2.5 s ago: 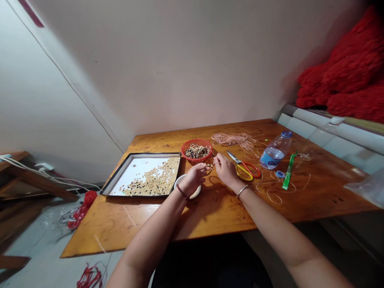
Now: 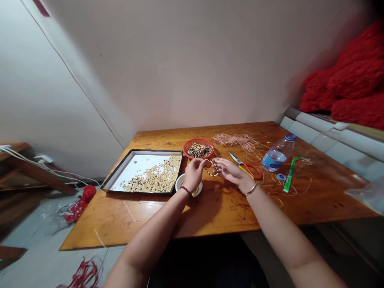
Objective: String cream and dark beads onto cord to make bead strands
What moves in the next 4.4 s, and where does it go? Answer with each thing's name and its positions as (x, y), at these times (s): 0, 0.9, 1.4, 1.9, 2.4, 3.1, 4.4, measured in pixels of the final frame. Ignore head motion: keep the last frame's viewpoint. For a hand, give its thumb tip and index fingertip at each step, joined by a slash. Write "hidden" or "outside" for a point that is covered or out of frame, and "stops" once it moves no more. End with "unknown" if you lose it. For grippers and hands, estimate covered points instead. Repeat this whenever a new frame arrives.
cream and dark bead strand: (212, 169) (195, 143) hidden hidden hidden hidden hidden
thin pink cord: hidden hidden hidden (208, 137) (222, 131) (229, 137) (227, 232)
left hand: (205, 160)/(205, 163) (215, 172)/(211, 171) (216, 174)/(211, 167) (216, 176)/(211, 169) (216, 176)/(211, 168) (214, 177)/(211, 170) (228, 257)/(223, 272)
right hand: (215, 161)/(214, 161) (193, 138)/(192, 135) (211, 153)/(212, 151) (200, 134)/(201, 134) (219, 130)/(220, 127) (228, 134)/(230, 137) (234, 239)/(223, 235)

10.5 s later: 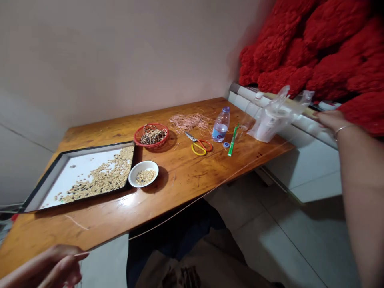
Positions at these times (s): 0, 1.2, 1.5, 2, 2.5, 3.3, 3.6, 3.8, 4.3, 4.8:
thin pink cord: (219, 186) (183, 197) (160, 205) (193, 173) (199, 179) (153, 153) (149, 156) (148, 160) (151, 160) (156, 177)

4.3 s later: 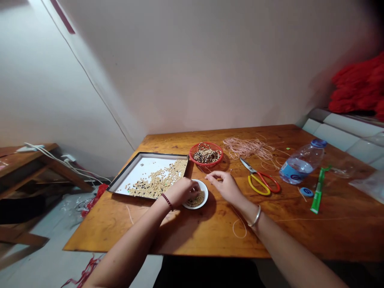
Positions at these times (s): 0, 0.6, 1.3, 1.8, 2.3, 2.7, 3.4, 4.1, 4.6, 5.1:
thin pink cord: (207, 178) (207, 198) (207, 197) (207, 197) (207, 199) (208, 199) (206, 198) (207, 193) (207, 195) (208, 196)
left hand: (198, 191)/(197, 192) (197, 190)/(196, 191) (198, 192)/(196, 192) (198, 194)/(196, 192) (199, 194)/(195, 192) (199, 194)/(195, 193) (198, 193)/(196, 193) (196, 190)/(194, 175) (196, 191)/(196, 177) (197, 192)/(199, 181)
right hand: (207, 177)/(205, 181) (209, 201)/(211, 205) (209, 200)/(211, 204) (210, 200)/(211, 204) (210, 202)/(212, 206) (210, 201)/(212, 206) (208, 199)/(210, 204) (208, 195)/(211, 200) (208, 197)/(210, 202) (209, 200)/(211, 204)

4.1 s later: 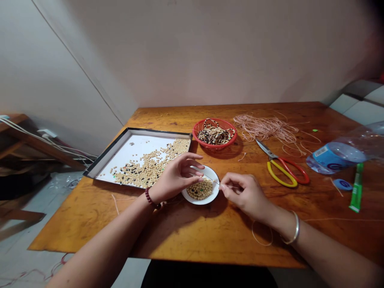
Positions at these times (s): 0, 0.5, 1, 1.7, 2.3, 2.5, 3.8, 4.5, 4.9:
thin pink cord: (218, 185) (217, 187) (218, 188) (218, 174) (216, 179) (216, 179) (217, 186) stops
left hand: (203, 181)/(201, 160) (204, 183)/(203, 162) (204, 184)/(207, 169) (201, 178)/(203, 173) (205, 192)/(203, 183) (204, 188)/(201, 186) (203, 180)/(203, 179) (204, 180)/(201, 170) (204, 181)/(201, 170)
right hand: (220, 188)/(223, 194) (220, 190)/(222, 196) (221, 194)/(224, 199) (221, 174)/(222, 182) (218, 179)/(217, 186) (217, 178)/(217, 186) (220, 187)/(223, 193) stops

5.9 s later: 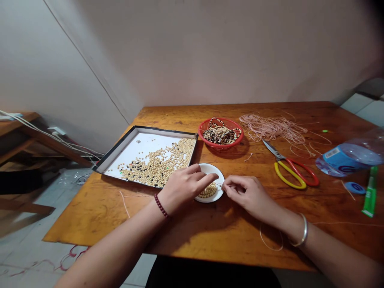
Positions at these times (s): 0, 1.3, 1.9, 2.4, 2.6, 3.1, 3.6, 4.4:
thin pink cord: (221, 186) (227, 180) (224, 183) (222, 183) (225, 179) (221, 183) (221, 177) (226, 178)
left hand: (206, 182)/(213, 177) (212, 176)/(203, 157) (215, 180)/(212, 168) (211, 179)/(211, 180) (207, 175)/(211, 176) (212, 184)/(220, 174) (194, 163)/(195, 156) (214, 195)/(214, 180)
right hand: (225, 188)/(226, 195) (227, 180)/(227, 187) (225, 184)/(224, 190) (224, 182)/(221, 187) (231, 171)/(231, 180) (222, 184)/(221, 186) (227, 179)/(222, 180) (226, 178)/(229, 186)

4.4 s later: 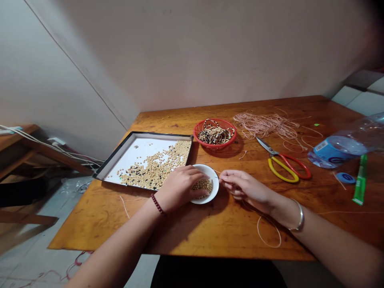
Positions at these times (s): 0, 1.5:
right hand: (219, 177)/(223, 184) (220, 185)/(223, 190)

